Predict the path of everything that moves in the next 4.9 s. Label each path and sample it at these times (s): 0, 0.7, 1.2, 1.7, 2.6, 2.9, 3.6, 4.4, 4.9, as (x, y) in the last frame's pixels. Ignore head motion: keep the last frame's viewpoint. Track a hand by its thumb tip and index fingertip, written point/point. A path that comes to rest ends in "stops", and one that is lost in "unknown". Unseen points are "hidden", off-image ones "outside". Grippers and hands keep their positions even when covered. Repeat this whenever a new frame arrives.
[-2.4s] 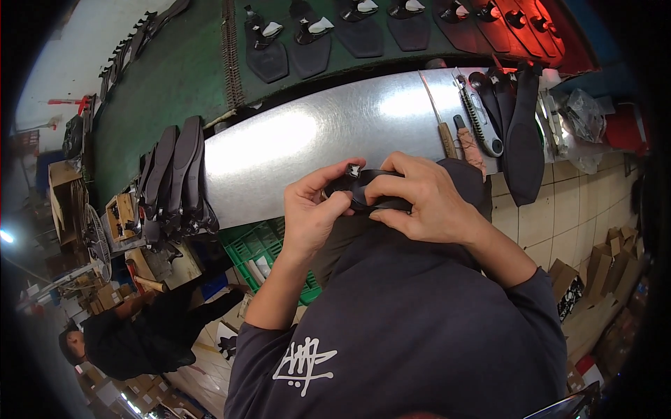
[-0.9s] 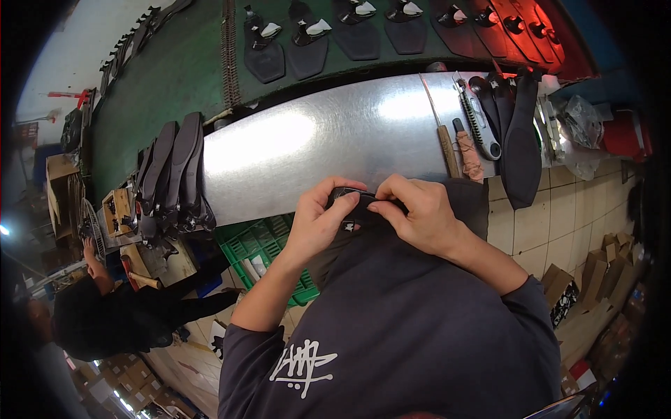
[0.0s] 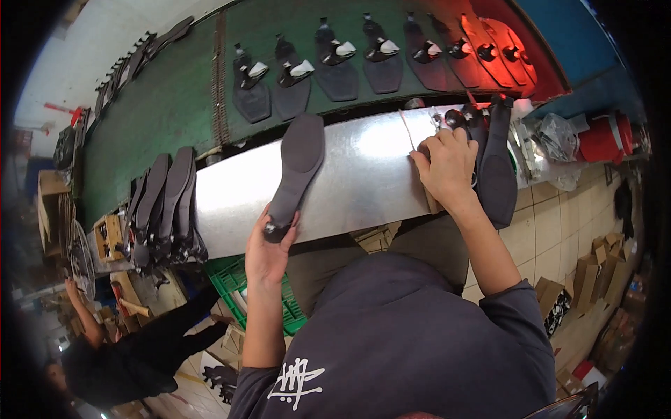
black shoe sole with heel attached: (297, 173) (325, 161) (332, 163) (344, 159) (341, 162) (346, 162) (357, 181) (283, 158) (303, 170)
metal file with wooden handle: (419, 157) (343, 230) (367, 194) (372, 190) (352, 226) (354, 212) (349, 228) (339, 229) (338, 231)
left hand: (264, 215)/(270, 203) (293, 195)/(306, 200) (302, 194)/(315, 197) (311, 191)/(329, 191) (307, 188)/(324, 189) (312, 192)/(324, 195) (258, 207)/(305, 213) (258, 193)/(298, 202) (265, 186)/(306, 195)
right hand: (420, 153)/(426, 146) (348, 236)/(335, 199) (346, 210)/(344, 205) (348, 207)/(352, 206) (356, 232)/(340, 200) (359, 220)/(342, 198) (351, 233)/(333, 217) (347, 253)/(345, 251) (346, 239)/(350, 237)

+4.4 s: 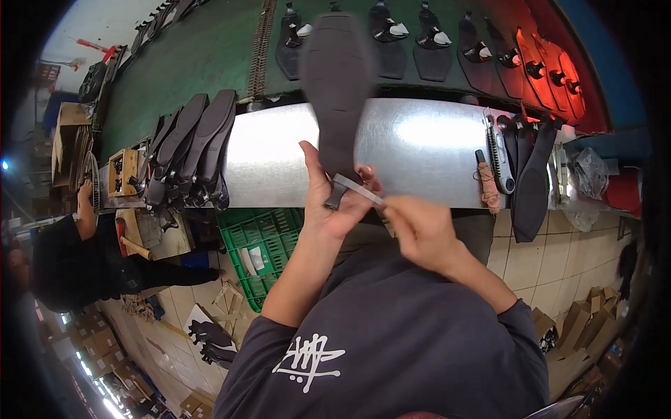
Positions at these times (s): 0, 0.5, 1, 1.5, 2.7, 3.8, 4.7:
black shoe sole with heel attached: (338, 115) (355, 132) (353, 136) (375, 136) hidden hidden hidden
metal file with wooden handle: (380, 201) (377, 203) (363, 220) (395, 190) (463, 139) (483, 156) (483, 156)
black shoe sole: (290, 50) (290, 50) (290, 50) (290, 50) (290, 50) (271, 62) (279, 134)
glossy black heel with white patch: (297, 35) (297, 35) (297, 35) (297, 35) (297, 35) (266, 50) (270, 123)
left hand: (302, 146)/(344, 164) (312, 140)/(354, 159) (327, 139)/(360, 159) (370, 159)/(377, 166) (239, 78)/(223, 70) (256, 66)/(249, 62) (262, 134)/(258, 130)
right hand: (383, 227)/(383, 224) (384, 213)/(389, 211) (375, 231)/(377, 228) (374, 204)/(369, 173) (462, 145)/(461, 120) (611, 278)/(596, 249) unknown

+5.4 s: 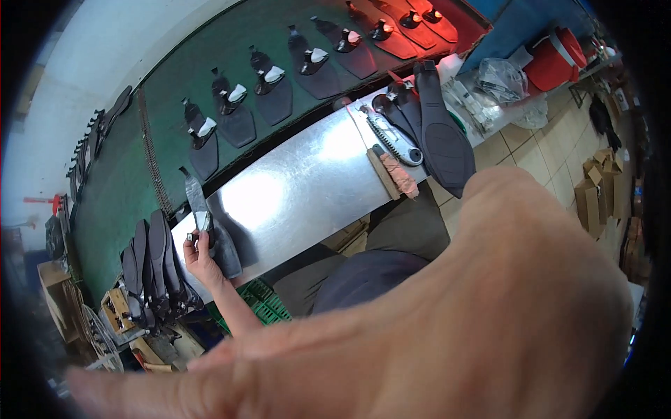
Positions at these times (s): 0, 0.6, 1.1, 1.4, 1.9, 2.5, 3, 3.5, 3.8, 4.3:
black shoe sole: (212, 228) (209, 232) (209, 230) (210, 229) (210, 226) (212, 227) (211, 225) (275, 226) (301, 192) (311, 225)
glossy black heel with white patch: (200, 225) (197, 229) (198, 228) (200, 227) (200, 224) (201, 228) (200, 223) (261, 228) (268, 241) (271, 243)
left hand: (201, 235)/(196, 233) (200, 237)/(194, 234) (202, 238)/(194, 235) (202, 237)/(195, 234) (204, 235)/(197, 232) (208, 235)/(197, 232) (201, 235)/(192, 229) (256, 242)/(249, 228) (265, 244)/(258, 224) (264, 246)/(254, 225)
right hand: (580, 215)/(538, 209) (579, 228)/(539, 219) (575, 238)/(536, 223) (574, 240)/(536, 226) (577, 240)/(542, 221) (531, 188)/(429, 179) (448, 124)/(414, 108) (296, 204)/(304, 197) (301, 212)/(316, 186) (315, 249)/(324, 226)

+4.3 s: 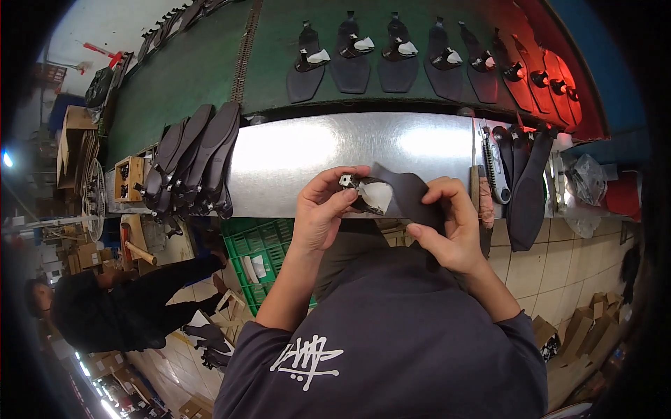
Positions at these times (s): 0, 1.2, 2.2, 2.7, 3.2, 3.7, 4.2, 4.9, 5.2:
black shoe sole: (419, 201) (416, 213) (430, 226) (436, 224) (442, 219) (443, 215) (442, 219) (430, 224) (436, 227)
glossy black heel with white patch: (368, 195) (369, 197) (374, 207) (380, 211) (378, 204) (374, 203) (375, 201) (374, 207) (372, 215)
left hand: (351, 194)/(353, 168) (356, 207)/(358, 178) (358, 221)/(366, 197) (359, 223)/(374, 199) (363, 208)/(378, 178) (367, 208)/(379, 180) (370, 203)/(380, 176) (366, 192)/(376, 175) (365, 205)/(384, 192)
right hand: (408, 224)/(428, 208) (404, 227)/(403, 194) (406, 232)/(399, 200) (401, 232)/(395, 202) (401, 218)/(397, 211) (398, 234)/(395, 217) (396, 228)/(399, 214) (403, 218)/(405, 204) (401, 222)/(413, 216)

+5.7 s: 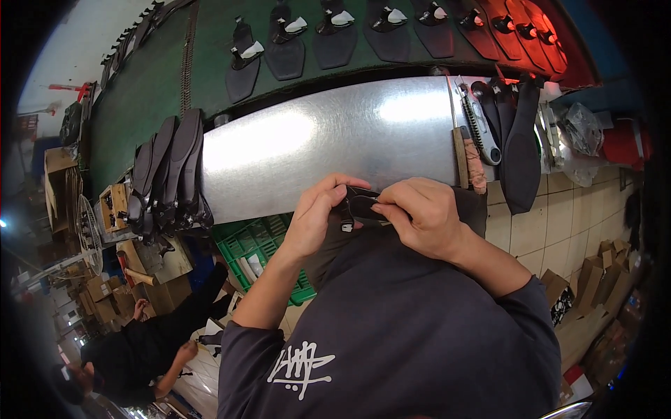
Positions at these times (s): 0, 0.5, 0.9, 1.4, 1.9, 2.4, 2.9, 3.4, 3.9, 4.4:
metal file with wooden handle: (456, 129) (456, 129) (456, 129) (455, 127) (371, 154) (353, 185) (352, 204) (351, 192) (336, 214) (341, 191)
black shoe sole: (430, 207) (428, 207) (421, 218) (306, 155) (322, 133) (348, 122) (371, 142) (368, 143) (337, 121) (302, 124)
glossy black heel with white patch: (353, 206) (346, 206) (339, 220) (288, 210) (307, 198) (322, 193) (318, 186) (310, 189) (312, 180) (321, 189)
left hand: (343, 190)/(364, 185) (353, 196)/(356, 192) (352, 216)/(351, 210) (276, 199)/(285, 186) (288, 173)/(301, 170) (306, 160)/(321, 160) (279, 159)/(321, 166) (258, 162)/(312, 172) (269, 151)/(308, 162) (261, 163)/(317, 155)
right hand: (382, 206)/(391, 202) (377, 206)/(380, 190) (374, 221)/(375, 213) (452, 111)/(461, 110) (376, 154)/(366, 141) (360, 190)/(342, 160) (356, 207)/(342, 177) (359, 197)/(355, 193) (353, 216)/(354, 213) (354, 194)/(357, 195)

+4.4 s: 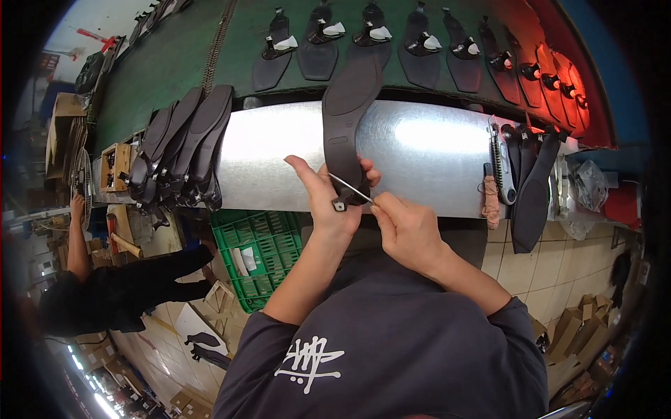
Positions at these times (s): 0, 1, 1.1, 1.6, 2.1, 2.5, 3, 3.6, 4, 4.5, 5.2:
metal file with wooden handle: (371, 201) (408, 193) (408, 186) (456, 142) (467, 145) (474, 160) stops
black shoe sole: (344, 126) (260, 105) (182, 97) hidden hidden hidden hidden hidden hidden hidden hidden
glossy black heel with white patch: (348, 195) (257, 163) (180, 168) hidden hidden hidden hidden hidden hidden hidden hidden
black shoe sole: (273, 57) (273, 57) (273, 57) (273, 57) (274, 47) (311, 125) (424, 175) (417, 215) (416, 214) (424, 219) (432, 226)
glossy black heel with white patch: (279, 47) (279, 47) (279, 47) (279, 47) (278, 49) (315, 91) (377, 192) (371, 196) (370, 195) (373, 198) (373, 204)
left hand: (292, 155)/(352, 160) (239, 125)/(258, 128) (161, 125)/(174, 123) (142, 118)/(128, 113) (276, 51)/(266, 43) (302, 90)/(304, 76) (367, 195)/(368, 172) (357, 212)/(356, 179) (358, 211)/(356, 179) (360, 216)/(360, 182) (350, 223)/(366, 194)
right hand: (379, 207)/(383, 208) (411, 196)/(407, 202) (414, 191)/(411, 199) (464, 161)/(461, 143) (470, 166)/(473, 141) (445, 162)/(440, 140) (422, 211)/(443, 190) (417, 235)/(413, 194) (416, 233)/(411, 193) (420, 233)/(412, 194) (416, 238)/(407, 201)

